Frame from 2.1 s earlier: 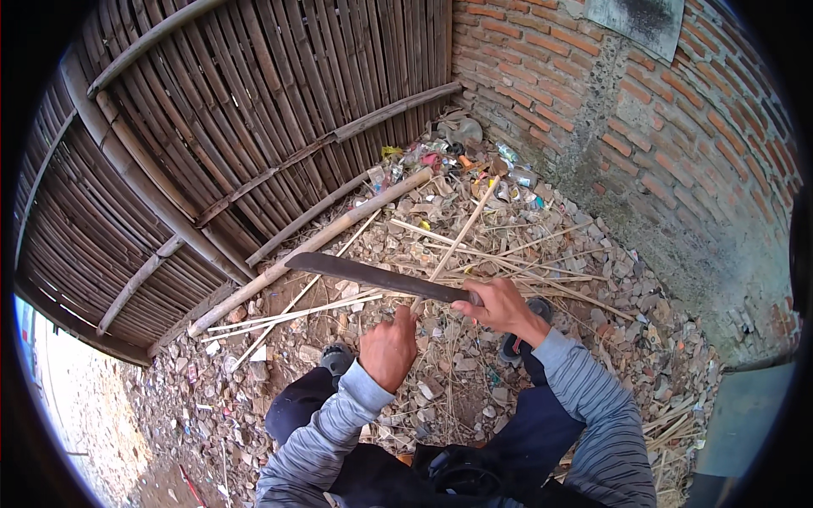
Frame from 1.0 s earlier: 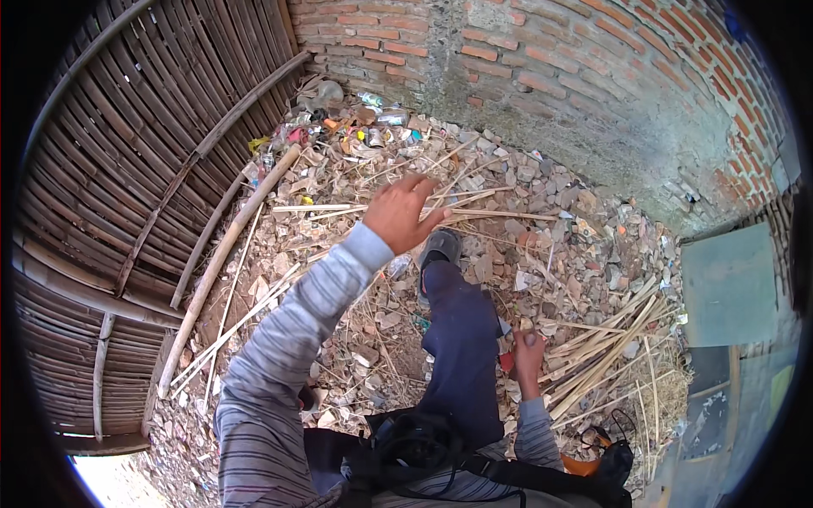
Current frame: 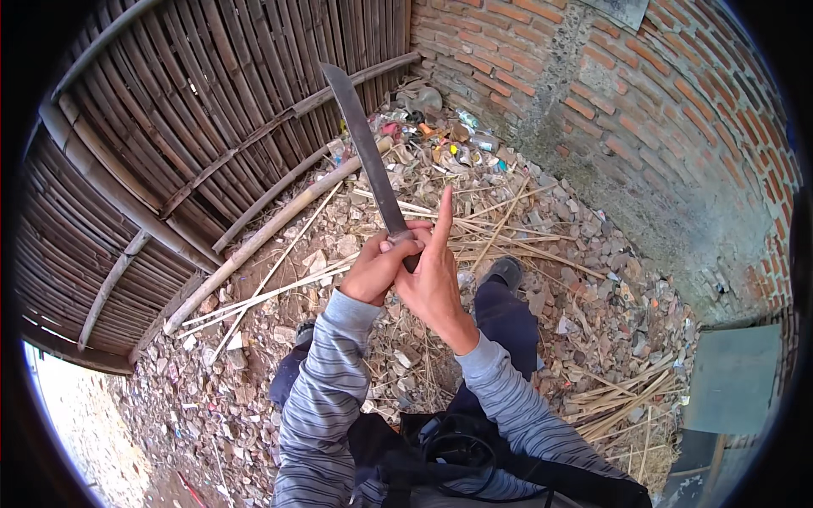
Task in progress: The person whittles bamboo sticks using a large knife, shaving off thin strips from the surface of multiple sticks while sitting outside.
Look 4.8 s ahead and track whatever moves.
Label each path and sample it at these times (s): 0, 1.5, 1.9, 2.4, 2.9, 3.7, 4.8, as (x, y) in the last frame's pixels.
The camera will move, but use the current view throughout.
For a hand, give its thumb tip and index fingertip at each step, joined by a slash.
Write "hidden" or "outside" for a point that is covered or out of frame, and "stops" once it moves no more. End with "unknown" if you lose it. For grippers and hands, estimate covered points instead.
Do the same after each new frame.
large dark machete: (368, 155) (296, 313) (306, 311) (329, 297) (321, 290) (369, 252) (450, 203)
long flat bamboo strip: hidden hidden hidden (602, 290) (521, 288) (326, 175) (319, 154)
left hand: (417, 243)/(426, 229) (286, 330)/(294, 336) (294, 328)/(297, 332) (309, 316)/(311, 318) (314, 308)/(309, 300) (340, 233)/(382, 258) (410, 286)/(429, 307)
right hand: (393, 250)/(458, 191) (545, 366)/(542, 369) (556, 376)/(551, 377) (578, 252)/(564, 238) (426, 240)/(409, 241) (385, 357)/(367, 357) (399, 311)/(372, 308)

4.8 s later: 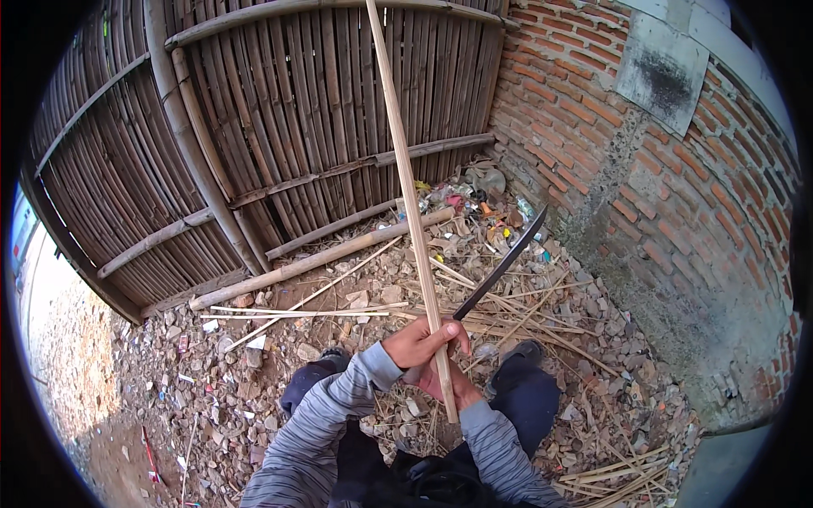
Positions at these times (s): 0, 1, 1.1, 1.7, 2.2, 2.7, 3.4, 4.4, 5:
large dark machete: (498, 272) (508, 311) (519, 316) (539, 262) (474, 227) (467, 287) (428, 308) (451, 305) (468, 292)
long flat bamboo strip: (412, 203) (441, 200) (442, 202) (461, 203) (495, 215) (444, 282) (419, 336) (434, 337) (444, 328)
left hand: (456, 324)/(464, 348) (460, 335)/(476, 333) (461, 328)/(476, 326) (419, 290)/(405, 297) (429, 298)/(419, 298) (413, 310)/(399, 313) (413, 347)/(410, 350) (420, 352)/(417, 353) (440, 357)/(436, 338)
right hand: (433, 350)/(409, 343) (456, 340)/(436, 333) (469, 336)/(453, 328) (510, 344)/(511, 344) (489, 315)/(496, 312) (467, 353)/(463, 358) (431, 369)/(438, 366) (445, 368)/(446, 375) (444, 330)/(441, 333)

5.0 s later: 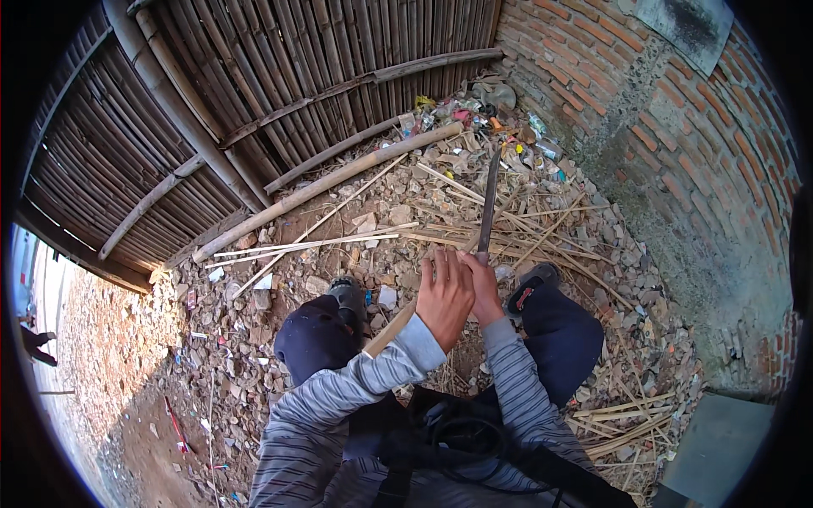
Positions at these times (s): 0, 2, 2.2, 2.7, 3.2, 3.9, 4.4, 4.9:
large dark machete: (488, 210) (419, 270) (451, 256) (406, 256) (399, 252) (424, 247) (401, 259) (405, 265)
long flat bamboo strip: (465, 250) (448, 292) (450, 291) (443, 280) (447, 287) (441, 281) (430, 276) (430, 277)
left hand: (461, 283)/(457, 261) (424, 339)/(410, 353) (412, 326)/(405, 350) (380, 314)/(383, 346) (395, 327)/(391, 355) (367, 312)/(372, 346) (340, 307)/(351, 337) (344, 311)/(353, 340)
right hand: (463, 252)/(459, 256) (448, 337)/(455, 341) (450, 325)/(456, 330) (434, 327)/(444, 333) (436, 329)/(444, 333) (441, 315)/(446, 320) (429, 318)/(434, 318) (435, 319)/(442, 323)

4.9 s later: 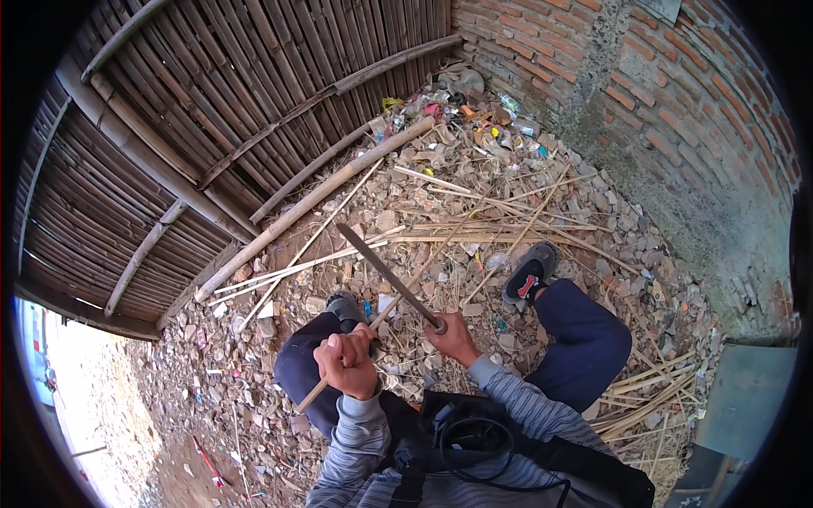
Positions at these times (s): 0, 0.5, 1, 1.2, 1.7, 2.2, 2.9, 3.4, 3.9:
large dark machete: (387, 276) (373, 286) (416, 239) (356, 277) (359, 277) (405, 255) (364, 282) (359, 273) (385, 268)
left hand: (325, 337)/(340, 364) (366, 356)/(363, 374) (354, 344)/(363, 370) (338, 341)/(351, 368) (321, 337)/(337, 364) (325, 337)/(340, 365) (337, 343)/(349, 368) (318, 336)/(332, 363) (333, 336)/(346, 365)
right hand: (427, 324)/(436, 327) (431, 331)/(441, 331) (433, 310)/(442, 318) (412, 329)/(425, 333) (410, 329)/(421, 332) (431, 320)/(442, 327) (422, 327)/(434, 328) (410, 328)/(423, 330) (426, 331)/(435, 331)

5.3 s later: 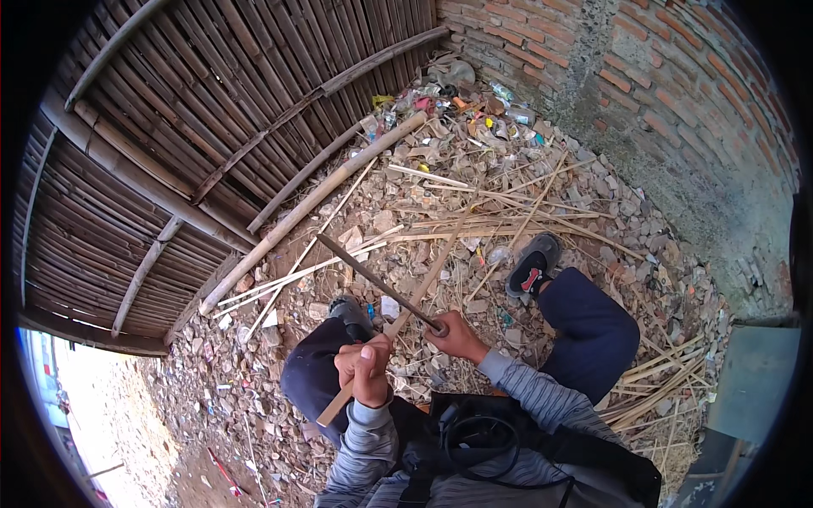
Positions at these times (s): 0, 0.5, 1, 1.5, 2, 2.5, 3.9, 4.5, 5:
large dark machete: (379, 283) (423, 239) (414, 277) (429, 262) (411, 296) (454, 314) (506, 295) (546, 227) (409, 267)
long flat bamboo strip: (414, 300) (412, 296) (403, 285) (418, 298) (403, 282) (394, 278) (417, 286) (409, 284) (408, 294)
left hand: (364, 350)/(368, 377) (384, 360)/(379, 375) (303, 358)/(354, 357) (359, 411)/(367, 346) (276, 357)/(313, 321) (264, 345)/(295, 320) (364, 330)/(370, 328) (350, 326)/(364, 320) (353, 342)/(383, 340)
right hand: (427, 330)/(441, 332) (444, 304)/(457, 309) (457, 341)/(469, 346) (454, 338)/(456, 349) (450, 363)/(460, 359) (474, 373)/(486, 370) (562, 343)/(582, 335) (594, 302)/(616, 299) (470, 320)/(476, 328)

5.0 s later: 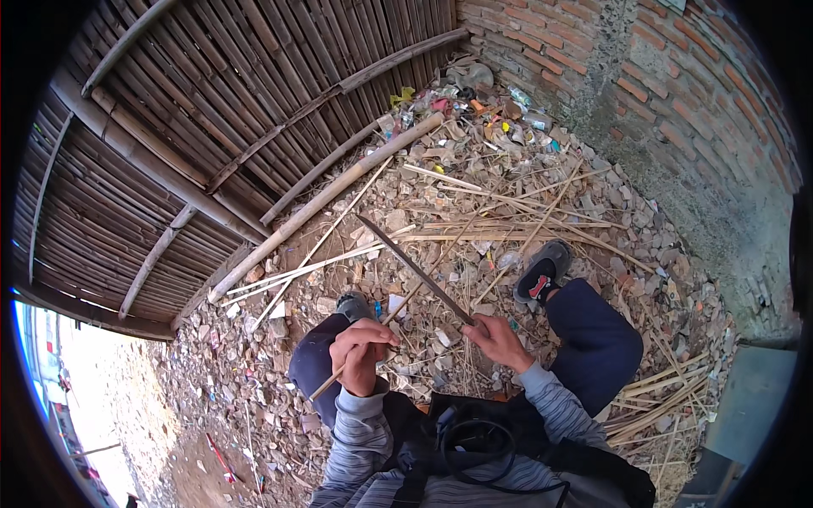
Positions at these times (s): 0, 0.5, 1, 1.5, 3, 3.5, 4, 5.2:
large dark machete: (414, 268) (379, 289) (357, 290) (366, 295) (358, 275) (372, 271) (379, 266) (426, 269)
long flat bamboo strip: (409, 295) (418, 298) (416, 295) (428, 290) (416, 285) (417, 280) (417, 281) (410, 284)
left hand: (352, 338)/(382, 339) (339, 350)/(367, 371) (336, 336)/(364, 367) (350, 331)/(370, 363) (327, 332)/(358, 358) (325, 332)/(357, 358) stops
right hand: (472, 324)/(478, 332) (439, 345)/(447, 335) (438, 348)/(439, 338) (435, 352)/(437, 344) (416, 337)/(426, 336) (419, 339)/(434, 340) (431, 335)/(441, 334) (439, 322)/(449, 325)

